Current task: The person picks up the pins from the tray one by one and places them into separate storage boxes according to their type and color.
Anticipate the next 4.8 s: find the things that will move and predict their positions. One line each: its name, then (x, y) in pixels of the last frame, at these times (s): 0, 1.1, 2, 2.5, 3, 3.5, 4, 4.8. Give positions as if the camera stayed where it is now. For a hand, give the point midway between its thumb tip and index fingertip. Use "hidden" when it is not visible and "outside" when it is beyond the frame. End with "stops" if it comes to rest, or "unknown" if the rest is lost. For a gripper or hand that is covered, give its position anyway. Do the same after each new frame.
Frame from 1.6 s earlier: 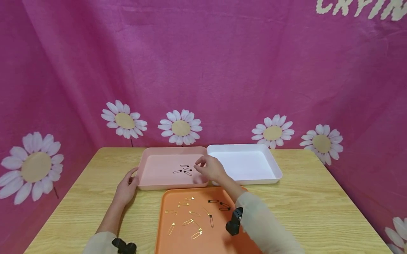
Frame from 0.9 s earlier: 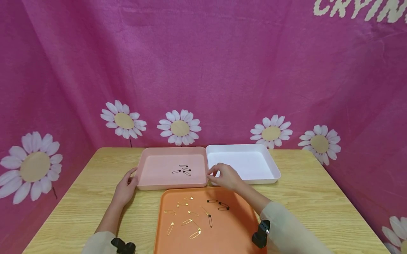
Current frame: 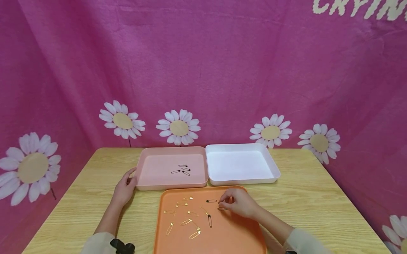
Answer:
black safety pin: (210, 221) (210, 217) (207, 192) (190, 171) (180, 165) (175, 167) (176, 169) (178, 177)
right hand: (221, 201) (216, 217) (214, 191) (199, 171) (188, 164) (184, 167) stops

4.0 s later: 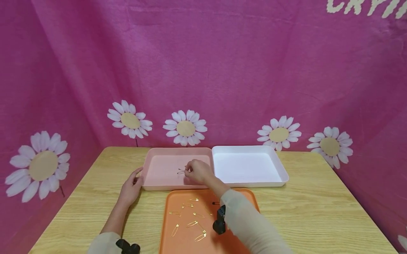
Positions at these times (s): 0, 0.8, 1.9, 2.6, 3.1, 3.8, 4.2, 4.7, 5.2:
black safety pin: (182, 170) (184, 178) stops
black safety pin: (229, 207) (229, 207) (229, 207) (229, 207) (229, 207) (230, 210) (233, 207) (231, 194) (216, 174)
right hand: (189, 170) (190, 168) (210, 171) (225, 189) (233, 205) (236, 208) (239, 205) (238, 194) (223, 175)

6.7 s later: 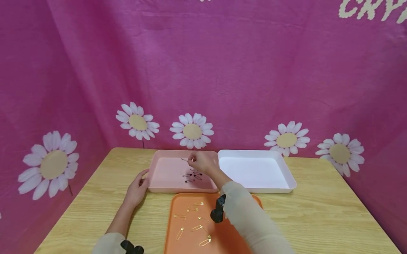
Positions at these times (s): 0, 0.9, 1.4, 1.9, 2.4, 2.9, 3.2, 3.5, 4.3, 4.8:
black safety pin: (185, 160) (182, 164) (182, 172) stops
black safety pin: (236, 218) (236, 218) (236, 218) (236, 218) (236, 218) (236, 218) (236, 218) (236, 218) (235, 217) (227, 189)
right hand: (192, 161) (189, 165) (192, 162) (203, 162) (216, 167) (230, 186) (241, 200) (243, 211) (241, 213) (233, 191)

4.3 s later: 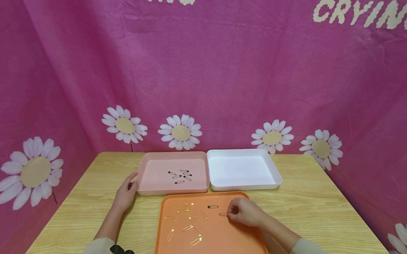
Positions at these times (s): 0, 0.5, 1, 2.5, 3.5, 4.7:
black safety pin: (224, 214) (215, 187) (199, 167) (187, 163) (185, 168) (185, 168)
right hand: (230, 211) (221, 189) (207, 168) (194, 165) (193, 164) (207, 174)

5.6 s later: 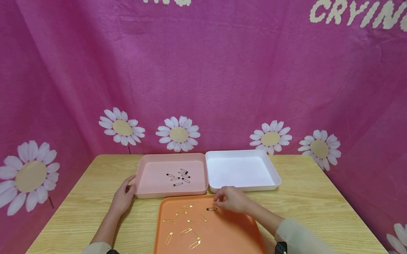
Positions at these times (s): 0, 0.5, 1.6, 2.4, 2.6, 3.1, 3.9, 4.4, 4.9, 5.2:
black safety pin: (212, 209) (212, 209) (207, 197) (193, 164) (193, 161) (191, 160) (189, 159) (192, 170) stops
right hand: (217, 200) (218, 206) (214, 195) (201, 164) (199, 162) (197, 161) (195, 159) (197, 158) (201, 154) (209, 154)

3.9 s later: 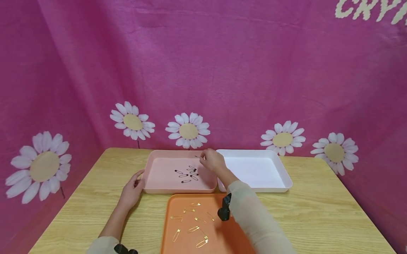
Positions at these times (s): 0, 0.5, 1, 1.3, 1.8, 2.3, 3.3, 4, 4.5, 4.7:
black safety pin: (198, 157) (201, 168) stops
left hand: (149, 171) (149, 172) (149, 172) (149, 172) (150, 172) (146, 172) (162, 174) (182, 211) (180, 212) (180, 213)
right hand: (204, 157) (206, 156) (211, 153) (218, 153) (241, 155) (258, 158) (285, 172) stops

